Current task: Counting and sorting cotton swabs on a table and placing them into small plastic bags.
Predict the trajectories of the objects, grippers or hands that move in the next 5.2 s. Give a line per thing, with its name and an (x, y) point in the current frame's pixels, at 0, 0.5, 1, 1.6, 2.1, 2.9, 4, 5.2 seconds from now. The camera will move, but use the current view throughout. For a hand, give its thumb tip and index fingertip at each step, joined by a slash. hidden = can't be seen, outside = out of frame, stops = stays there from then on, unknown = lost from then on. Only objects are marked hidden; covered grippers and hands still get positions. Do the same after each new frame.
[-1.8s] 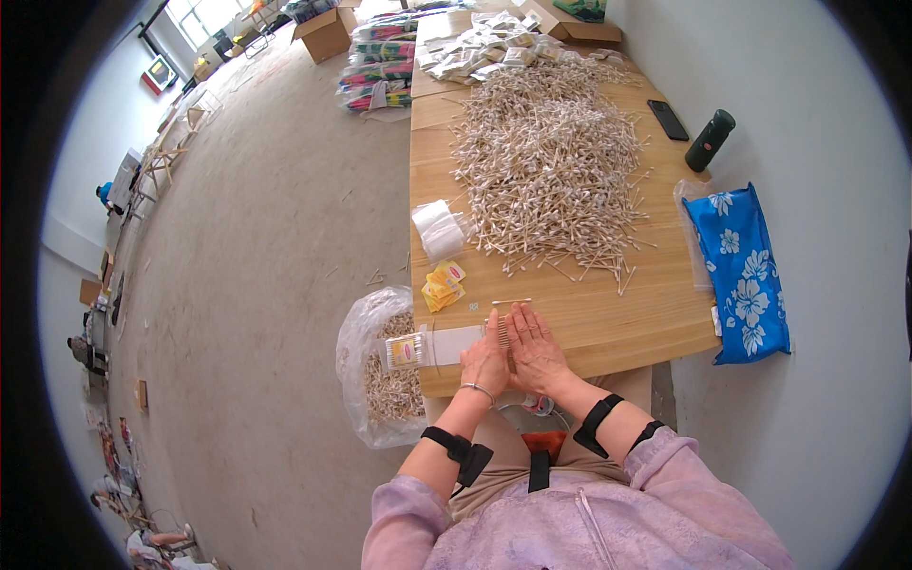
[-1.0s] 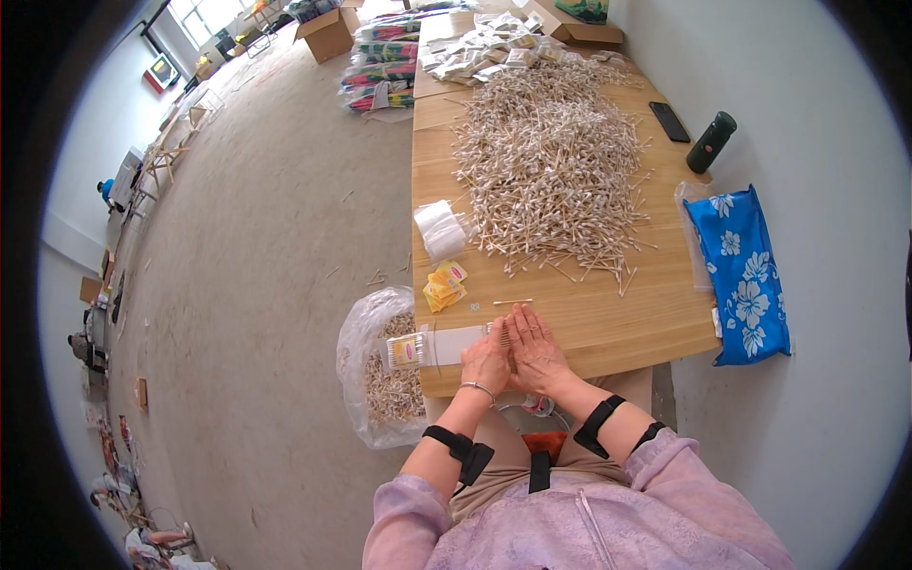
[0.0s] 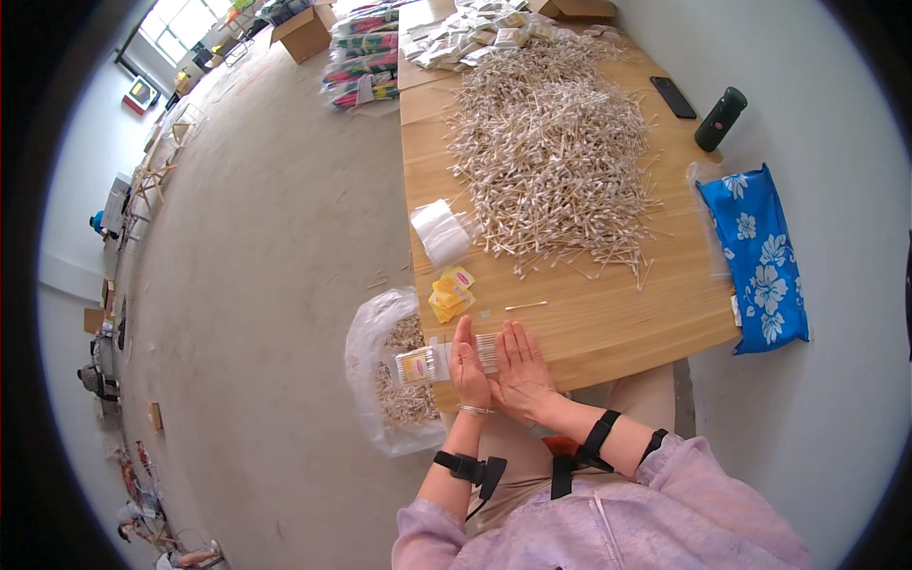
left hand: (477, 341)/(470, 320) (455, 349)/(451, 328) (453, 339)/(452, 319) unknown
right hand: (487, 380)/(501, 334) (481, 384)/(494, 334) (500, 370)/(504, 325) (485, 379)/(500, 328) (483, 382)/(497, 331) (476, 379)/(493, 329) (498, 364)/(500, 360) (435, 360)/(427, 351)

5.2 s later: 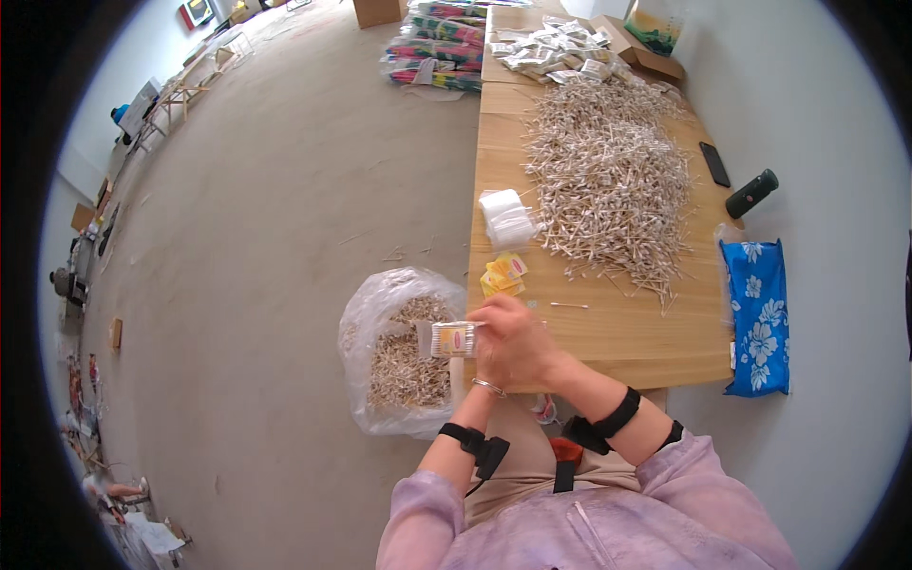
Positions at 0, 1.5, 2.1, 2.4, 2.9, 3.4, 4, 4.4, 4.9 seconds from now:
single cotton swab: (570, 305) (532, 320) hidden hidden hidden hidden hidden hidden hidden
right hand: (489, 329)/(483, 319) (509, 384)/(527, 333) (514, 371)/(523, 326) (510, 382)/(521, 336) (523, 353)/(536, 314) (528, 341)/(529, 315) (514, 361)/(530, 315) (529, 350)/(543, 311) (526, 339)/(537, 304)

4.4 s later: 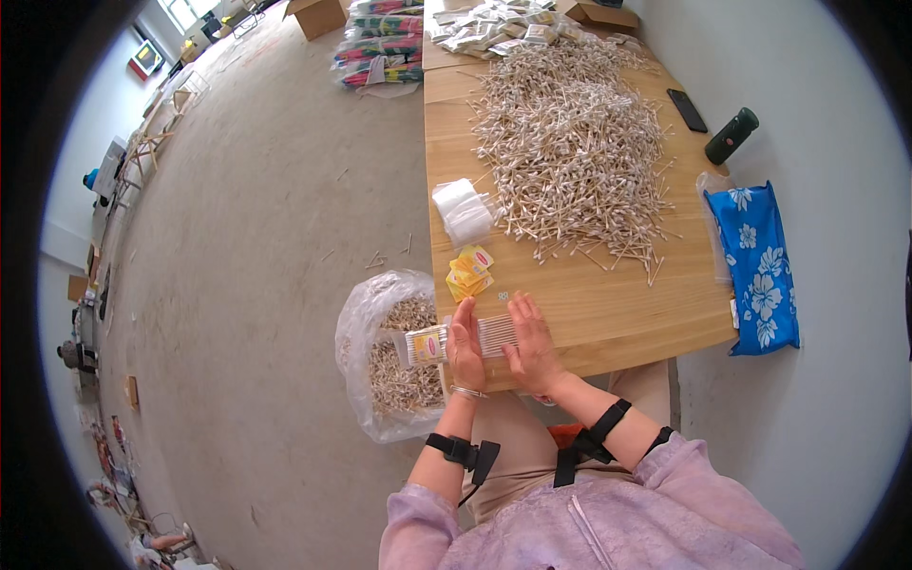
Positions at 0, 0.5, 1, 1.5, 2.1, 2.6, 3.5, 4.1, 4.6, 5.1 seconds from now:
left hand: (451, 323)/(464, 301) (451, 324)/(464, 301) (463, 330)/(465, 311) (483, 356)/(480, 349) (410, 402)/(403, 396) (455, 349)/(450, 327) (507, 377)/(492, 348) (512, 373)/(494, 341) (510, 369)/(490, 335) (509, 365)/(488, 331)
right hand: (506, 346)/(511, 304) (499, 335)/(505, 298) (488, 375)/(502, 314) (488, 372)/(504, 312) (484, 374)/(503, 312) (484, 373)/(501, 313) (498, 364)/(502, 314) stops

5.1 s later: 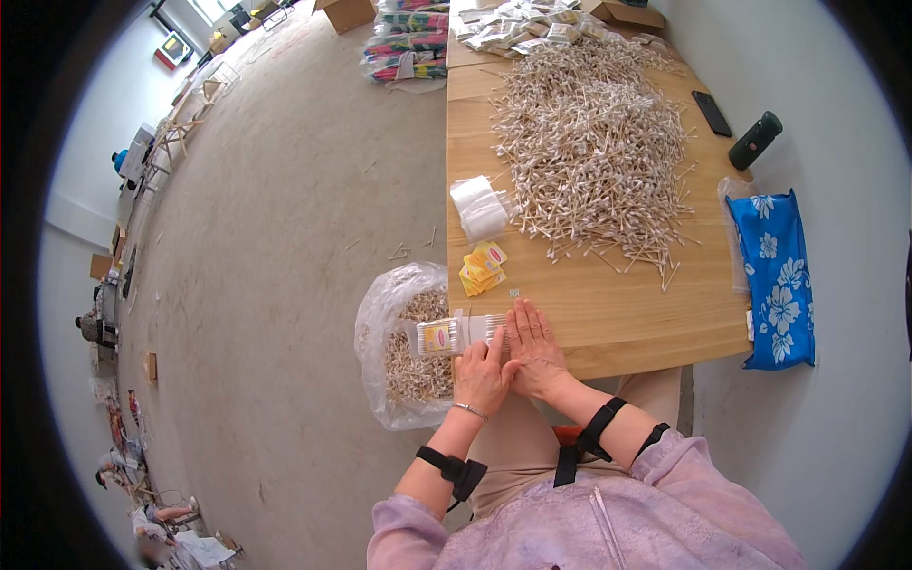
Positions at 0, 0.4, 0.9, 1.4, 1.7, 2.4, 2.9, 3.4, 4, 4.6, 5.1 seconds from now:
row of cotton swabs: (500, 328) (503, 331) (503, 329) (499, 332) (492, 334) (483, 335) (477, 336) (463, 337) (465, 335) (470, 333) (455, 334)
flat white packing card: (475, 329) (475, 329) (475, 329) hidden hidden hidden (464, 333) (510, 330) (502, 330) (496, 329) (454, 338)
left hand: (517, 362)/(498, 328) (499, 358)/(496, 321) (500, 352)/(492, 311) (498, 345)/(490, 317) (485, 336)/(475, 311) (483, 330)/(477, 306) (418, 324)/(408, 311) (419, 325)/(433, 333) (425, 321)/(433, 329) (427, 319)/(435, 326) (430, 320)/(447, 324)
right hand: (505, 360)/(513, 312) (499, 364)/(513, 311) (498, 363)/(513, 311) (498, 368)/(512, 317) (492, 367)/(508, 320) (485, 364)/(499, 319) (477, 365)/(494, 317) (462, 369)/(480, 319) (458, 371)/(476, 320) (475, 331)/(494, 290) (452, 332)/(462, 295)

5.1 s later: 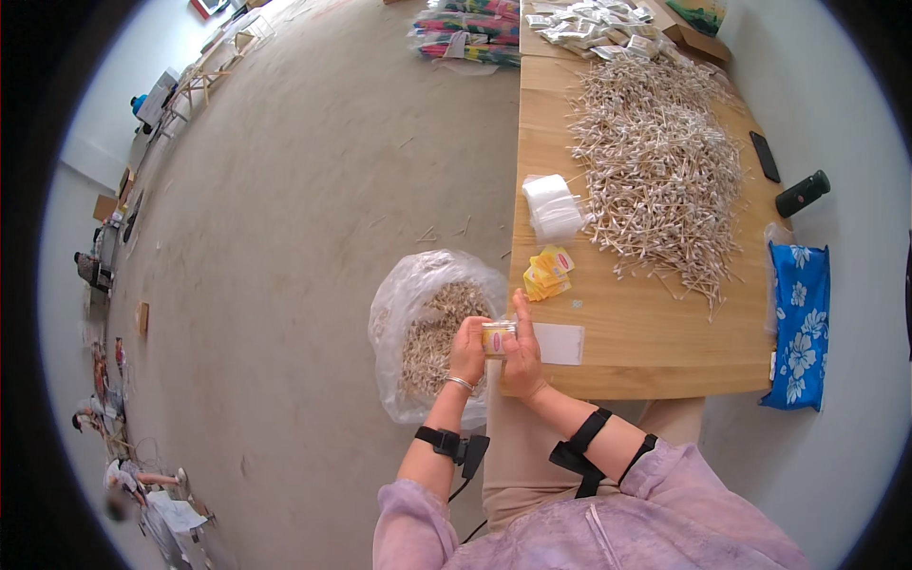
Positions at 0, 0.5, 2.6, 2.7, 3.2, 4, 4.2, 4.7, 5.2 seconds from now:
small clear bag with yellow label: (497, 339) (493, 338) (490, 336) (491, 332) (454, 332) (566, 350) (605, 375) (610, 386) (617, 378)
left hand: (474, 318)/(489, 324) (463, 344)/(478, 353) (481, 316)/(490, 319) (485, 317)/(495, 321) (446, 319)/(457, 322) (543, 340)/(549, 336) (610, 382)/(608, 356) (615, 396)/(623, 385) (622, 387)/(627, 375)
right hand: (506, 337)/(518, 297) (505, 336)/(508, 299) (496, 329)/(497, 301) (495, 331)/(497, 300) (446, 339)/(459, 302) (572, 326)/(574, 327) (605, 352)/(609, 340) (606, 380)/(603, 351) (630, 377)/(630, 369)

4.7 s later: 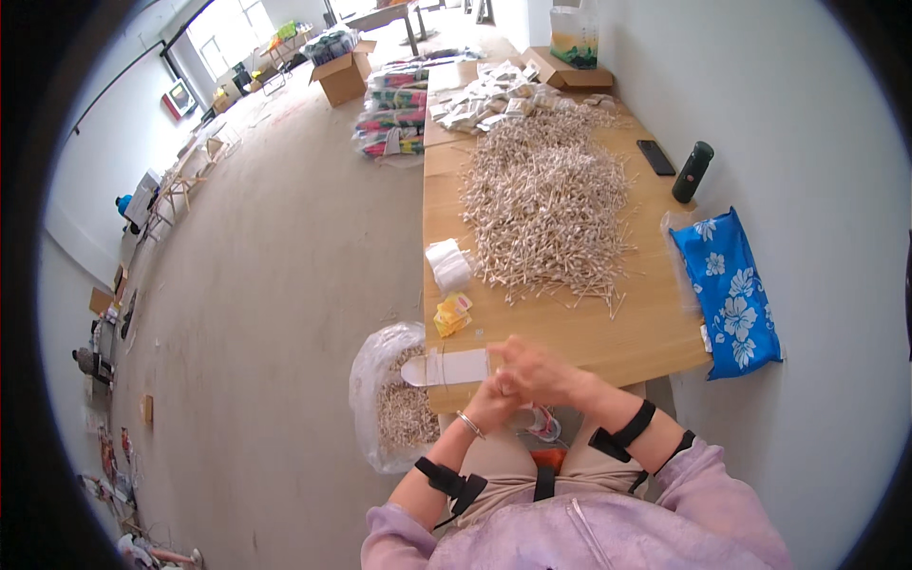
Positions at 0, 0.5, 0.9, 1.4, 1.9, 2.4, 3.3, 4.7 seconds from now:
small clear bag with yellow label: (506, 385) (502, 374) (504, 375) (511, 364) (521, 371) stops
left hand: (528, 399)/(534, 389) (525, 387)/(527, 377) (520, 386)/(519, 376) (526, 371)/(525, 360) (515, 365)/(515, 364) (513, 367)/(510, 358) (518, 376)/(511, 357) (520, 376)/(515, 363)
right hand: (501, 380)/(496, 360) (519, 374)/(513, 365) (523, 374)/(527, 366) (521, 363)/(519, 359) (524, 363)/(527, 366) (524, 366)/(522, 360) (522, 379)/(519, 358) (527, 375)/(523, 362)

